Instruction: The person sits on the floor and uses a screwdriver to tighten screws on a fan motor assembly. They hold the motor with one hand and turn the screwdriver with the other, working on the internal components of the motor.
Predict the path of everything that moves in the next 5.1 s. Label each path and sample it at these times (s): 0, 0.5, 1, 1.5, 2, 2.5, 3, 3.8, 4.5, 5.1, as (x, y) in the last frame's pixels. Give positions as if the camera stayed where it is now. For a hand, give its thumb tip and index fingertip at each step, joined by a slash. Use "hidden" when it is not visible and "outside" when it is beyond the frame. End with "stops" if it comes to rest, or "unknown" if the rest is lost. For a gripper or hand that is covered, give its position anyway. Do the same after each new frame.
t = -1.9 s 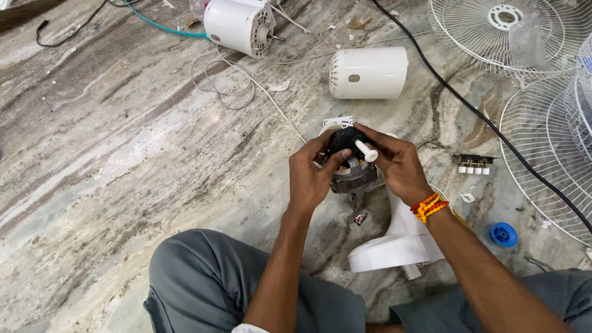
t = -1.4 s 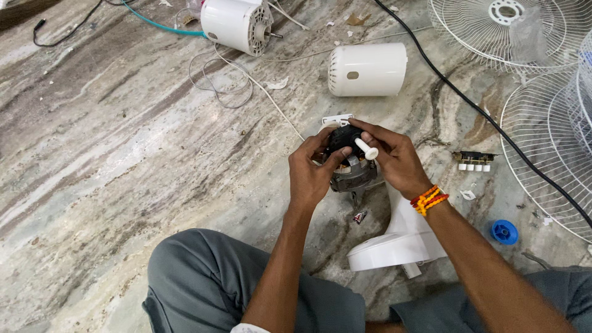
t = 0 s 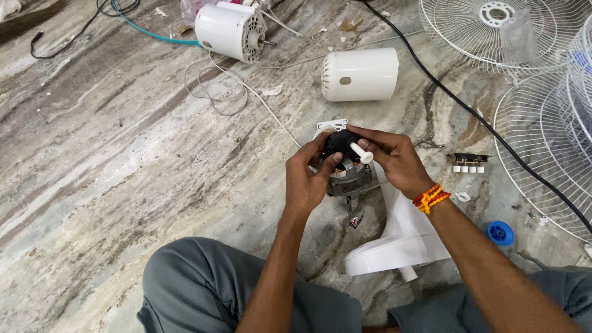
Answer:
small metal screw: hidden hidden hidden hidden hidden hidden hidden (430, 133) (352, 137) (342, 145)
right hand: (360, 143)/(348, 128) (435, 126)/(436, 124) (429, 138)/(441, 139) (429, 138)/(439, 137) (442, 137)/(447, 136) (444, 140)/(446, 136) (428, 142)/(441, 141) (442, 138)/(437, 131) (359, 142)/(358, 135) (346, 149)/(345, 142)

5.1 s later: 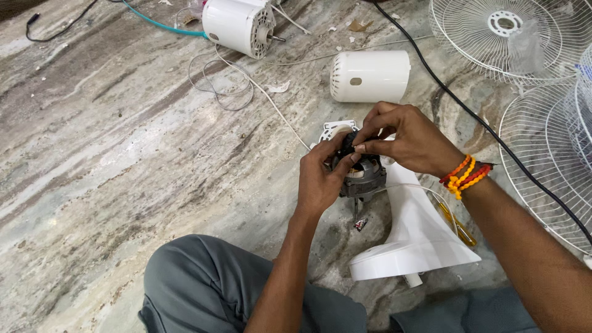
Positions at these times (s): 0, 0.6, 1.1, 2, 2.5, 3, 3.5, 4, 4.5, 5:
yellow-handled screwdriver: (456, 225) (456, 225) (456, 225) (456, 225) (456, 225) (454, 221) (472, 206) (424, 167) (375, 174) (368, 170)
right hand: (359, 151)/(357, 144) (361, 150)/(360, 142) (359, 148)/(359, 140) (360, 142)/(361, 138) (463, 165)/(462, 157) (460, 226)/(457, 219) (479, 217)/(476, 211) (427, 178)/(421, 158) (380, 173)/(381, 167) (375, 169)/(385, 160)

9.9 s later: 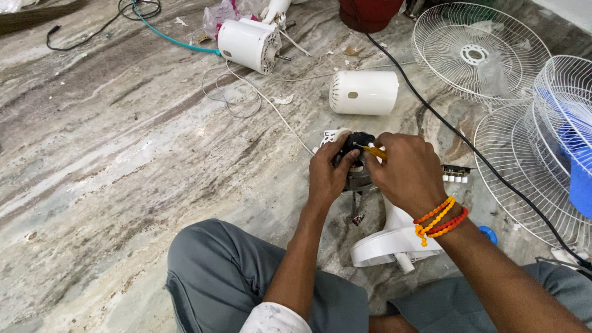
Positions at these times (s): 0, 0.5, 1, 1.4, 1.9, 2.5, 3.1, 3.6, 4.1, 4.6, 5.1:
right hand: (367, 153)/(380, 154) (371, 156)/(377, 150) (372, 155)/(383, 158) (367, 156)/(382, 161) (373, 155)/(387, 163) (370, 156)/(381, 160) (371, 156)/(377, 148) (376, 160)/(376, 152) stops

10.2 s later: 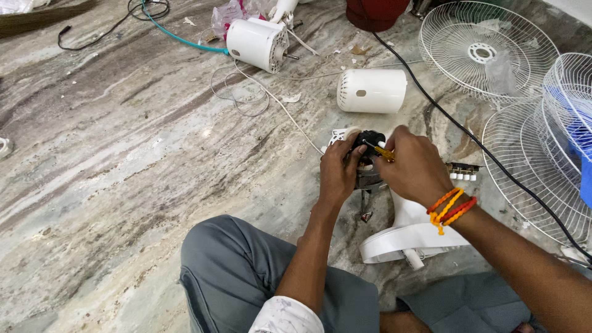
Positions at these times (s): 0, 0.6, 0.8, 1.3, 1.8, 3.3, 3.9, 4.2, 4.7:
right hand: (376, 160)/(393, 150) (382, 147)/(395, 148) (387, 161)/(396, 159) (381, 149)/(391, 155) (391, 168)/(394, 162) (384, 152)/(391, 153) (392, 161)/(392, 155) (384, 151)/(387, 153) (384, 156)/(396, 150)

